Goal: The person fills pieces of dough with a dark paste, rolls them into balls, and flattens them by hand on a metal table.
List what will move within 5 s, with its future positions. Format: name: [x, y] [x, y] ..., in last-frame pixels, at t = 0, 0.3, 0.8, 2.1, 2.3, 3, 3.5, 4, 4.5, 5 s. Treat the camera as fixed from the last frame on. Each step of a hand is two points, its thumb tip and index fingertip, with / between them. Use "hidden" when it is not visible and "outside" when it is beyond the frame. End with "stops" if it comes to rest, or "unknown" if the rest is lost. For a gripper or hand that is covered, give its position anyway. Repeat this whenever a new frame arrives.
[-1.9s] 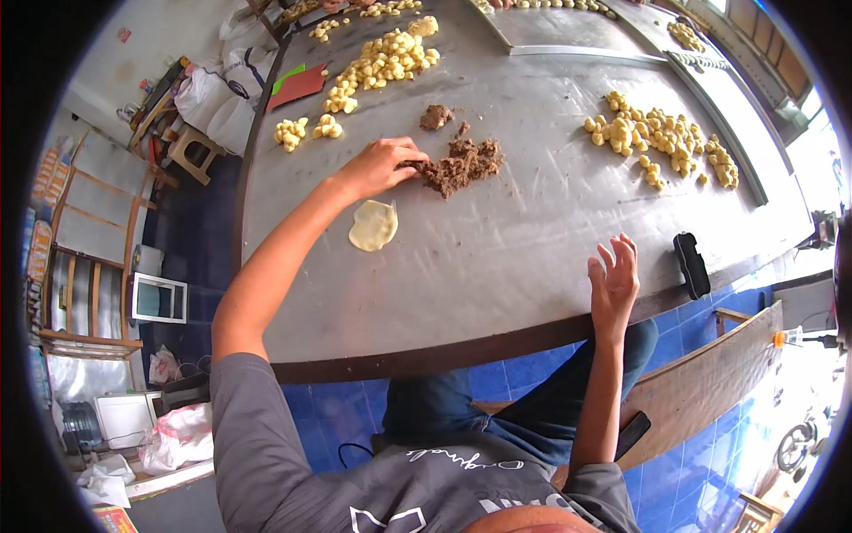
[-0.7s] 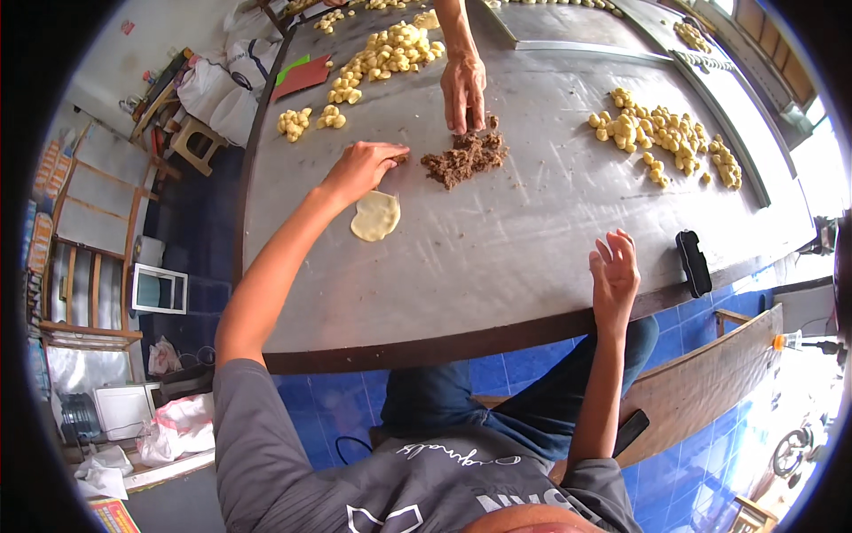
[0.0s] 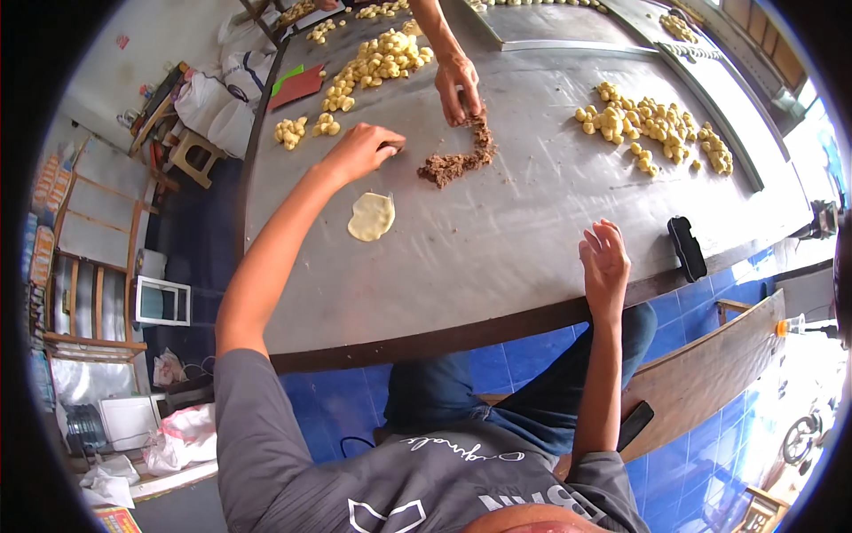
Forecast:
ball of dark brown paste: [391, 147] [371, 160] [380, 168] [382, 174] [382, 175] [394, 171] [402, 167] [396, 175] [392, 170] [380, 168]
left hand: [394, 149]/[405, 138] [374, 162]/[383, 150] [393, 171]/[398, 156] [398, 180]/[408, 166] [399, 182]/[407, 168] [389, 182]/[398, 167] [395, 178]/[407, 155] [400, 182]/[409, 164] [398, 175]/[408, 161] [392, 175]/[402, 157]

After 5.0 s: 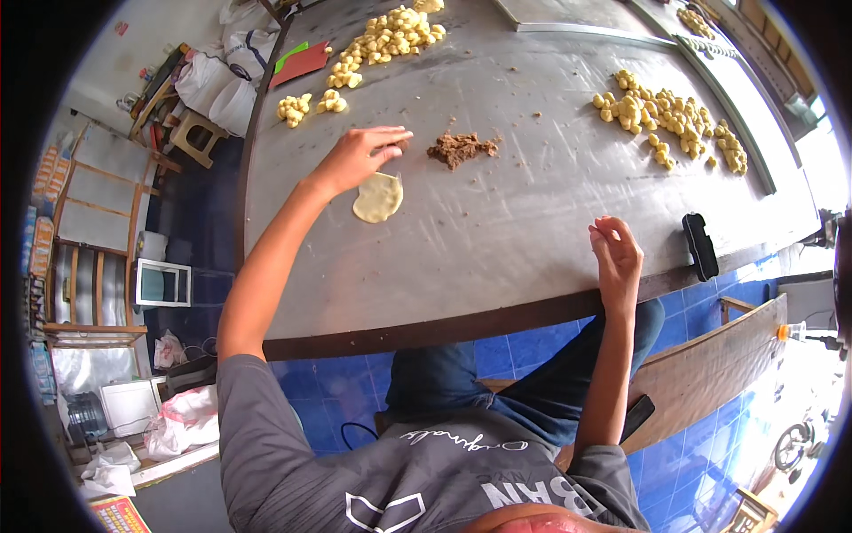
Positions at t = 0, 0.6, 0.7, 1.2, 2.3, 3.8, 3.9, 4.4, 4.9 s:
ball of dark brown paste: [386, 148] [376, 136] [374, 134] [366, 194] [379, 191] stops
left hand: [398, 155]/[409, 136] [396, 152]/[408, 138] [392, 149]/[400, 135] [385, 200]/[386, 181] [353, 173]/[358, 151] [376, 192]/[377, 181] [374, 195]/[378, 182] [370, 203]/[372, 182] [357, 173]/[376, 162]
right hand: [594, 234]/[597, 221] [595, 235]/[598, 222] [596, 235]/[599, 222] [596, 235]/[598, 221] [590, 224]/[592, 210] [496, 155]/[491, 141] [496, 155]/[491, 143] [494, 160]/[490, 145] [492, 162]/[489, 147]

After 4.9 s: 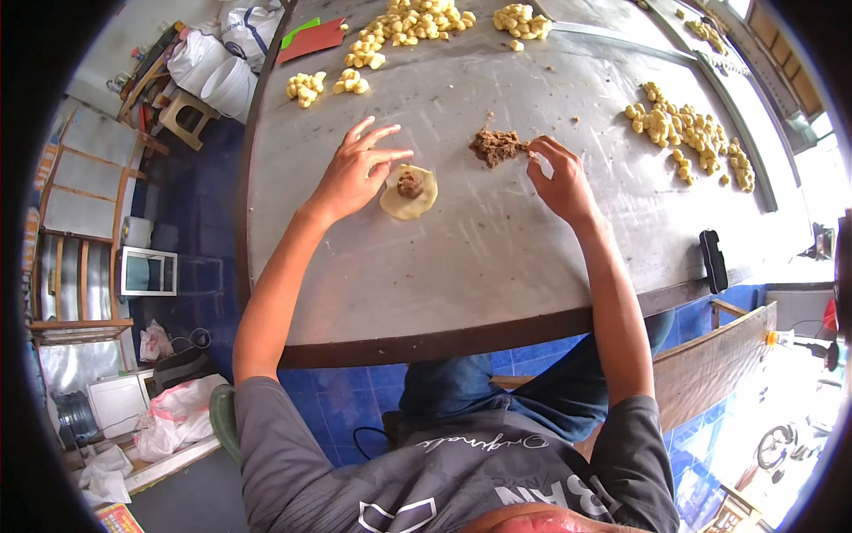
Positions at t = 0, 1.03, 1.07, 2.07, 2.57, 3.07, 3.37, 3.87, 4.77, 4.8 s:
flat pale dough wrapper: [409, 193] [409, 193] [409, 193] [417, 196] [411, 193] [412, 194] [412, 195] [412, 195] [434, 214] [435, 214]
ball of dark brown paste: [410, 187] [410, 187] [410, 187] [410, 187] [410, 187] [408, 187] [408, 187] [407, 192] [439, 194] [441, 194]
left hand: [383, 163]/[405, 152] [399, 186]/[405, 170] [398, 184]/[404, 168] [412, 196]/[408, 187] [419, 204]/[401, 165] [420, 197]/[405, 172] [419, 197]/[406, 177] [420, 206]/[412, 181] [439, 227]/[444, 205] [442, 226]/[449, 202]
right hand: [532, 164]/[529, 148] [532, 165]/[526, 150] [532, 165]/[526, 150] [528, 167]/[521, 150] [528, 165]/[523, 150] [524, 167]/[519, 149] [523, 167]/[517, 146] [516, 169]/[513, 144] [454, 237]/[438, 196] [457, 232]/[440, 195]

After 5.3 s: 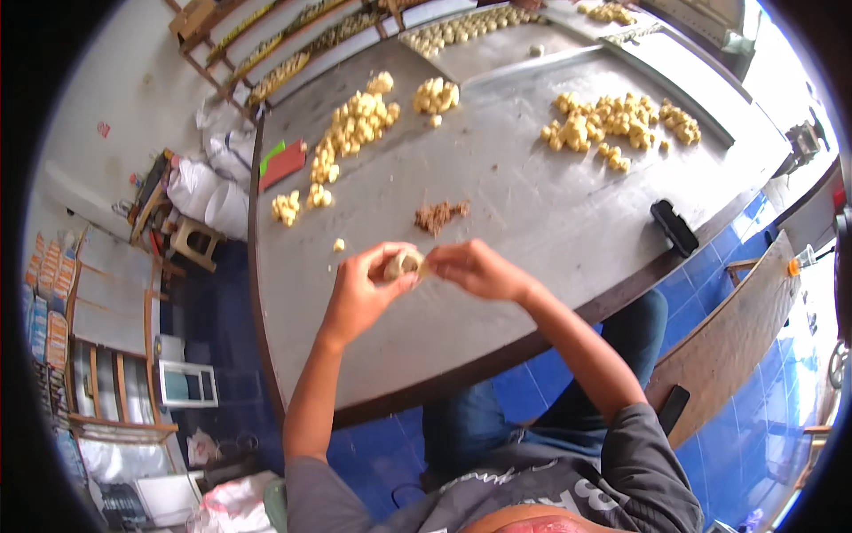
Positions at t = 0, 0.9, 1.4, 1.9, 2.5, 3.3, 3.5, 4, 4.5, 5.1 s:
flat pale dough wrapper: [405, 265] [434, 237] [450, 238] [443, 246] [427, 254] [426, 277] [433, 279] [426, 287] [432, 295] [428, 296]
ball of dark brown paste: [406, 265] hidden hidden hidden hidden hidden [437, 281] [435, 291] [433, 302] [424, 301]
left hand: [417, 277]/[415, 252] [429, 254]/[431, 219] [434, 268]/[406, 211] [455, 294]/[426, 239] [418, 269]/[410, 236] [422, 286]/[433, 273] [428, 290]/[435, 275] [424, 298]/[431, 281] [423, 293]/[434, 289] [411, 286]/[430, 284]
right hand: [438, 271]/[426, 267] [435, 257]/[426, 235] [466, 241]/[451, 223] [464, 248]/[448, 231] [439, 262]/[431, 248] [445, 306]/[431, 275] [440, 284]/[430, 256] [431, 285]/[422, 280] [424, 272]/[427, 278] [433, 275]/[427, 270]

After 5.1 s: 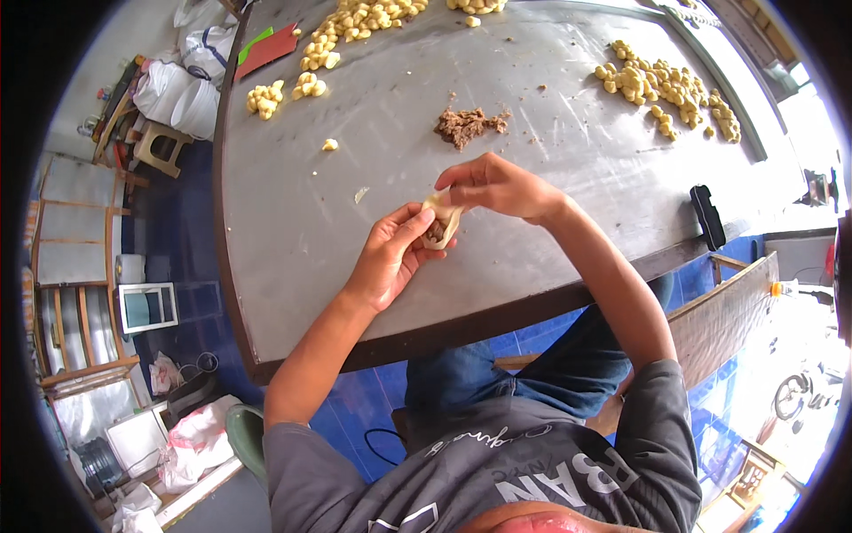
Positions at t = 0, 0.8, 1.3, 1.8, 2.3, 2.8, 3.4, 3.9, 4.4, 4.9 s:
flat pale dough wrapper: [441, 224] [412, 197] [419, 196] [420, 197] [425, 195] stops
ball of dark brown paste: [435, 231] [412, 201] [421, 201] [420, 202] [425, 199] [425, 200] [430, 199] [435, 198] [427, 202] [430, 203]
small lump of dark brown paste: hidden [473, 128] [525, 120] [526, 137] [542, 132] [558, 139] [555, 127] [530, 143] [524, 147] [515, 137]
left hand: [423, 209]/[445, 210] [389, 184]/[417, 183] [400, 185]/[425, 185] [397, 187]/[425, 186] [401, 183]/[427, 184] [408, 191]/[427, 185] stops
right hand: [452, 199]/[440, 191] [491, 138]/[488, 139] [522, 121]/[513, 112] [534, 156]/[510, 138] [539, 137]/[532, 128] [553, 143]/[546, 123] [546, 136]/[541, 128] [531, 142]/[515, 123] [530, 151]/[530, 149] [506, 144]/[507, 131]

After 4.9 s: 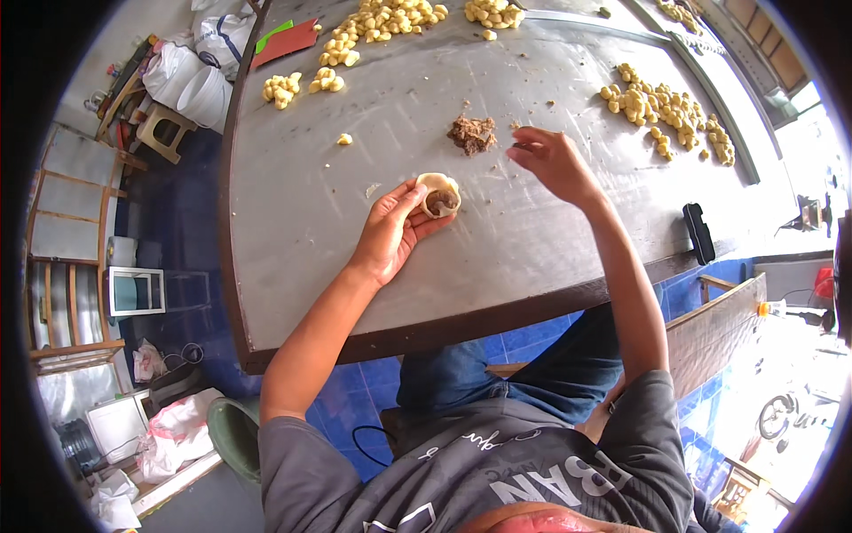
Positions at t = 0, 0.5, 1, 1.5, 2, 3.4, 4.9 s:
flat pale dough wrapper: [438, 196] [425, 189] [433, 190] [424, 183] [424, 184] [426, 189] [454, 190]
small lump of dark brown paste: [522, 148] [485, 168] [442, 193] [439, 194] [441, 196] hidden hidden
right hand: [513, 153]/[514, 141] [437, 212]/[430, 197] [437, 196]/[445, 157] [430, 208]/[424, 182] [433, 211]/[422, 176] [437, 244]/[434, 196] [454, 194]/[442, 181]

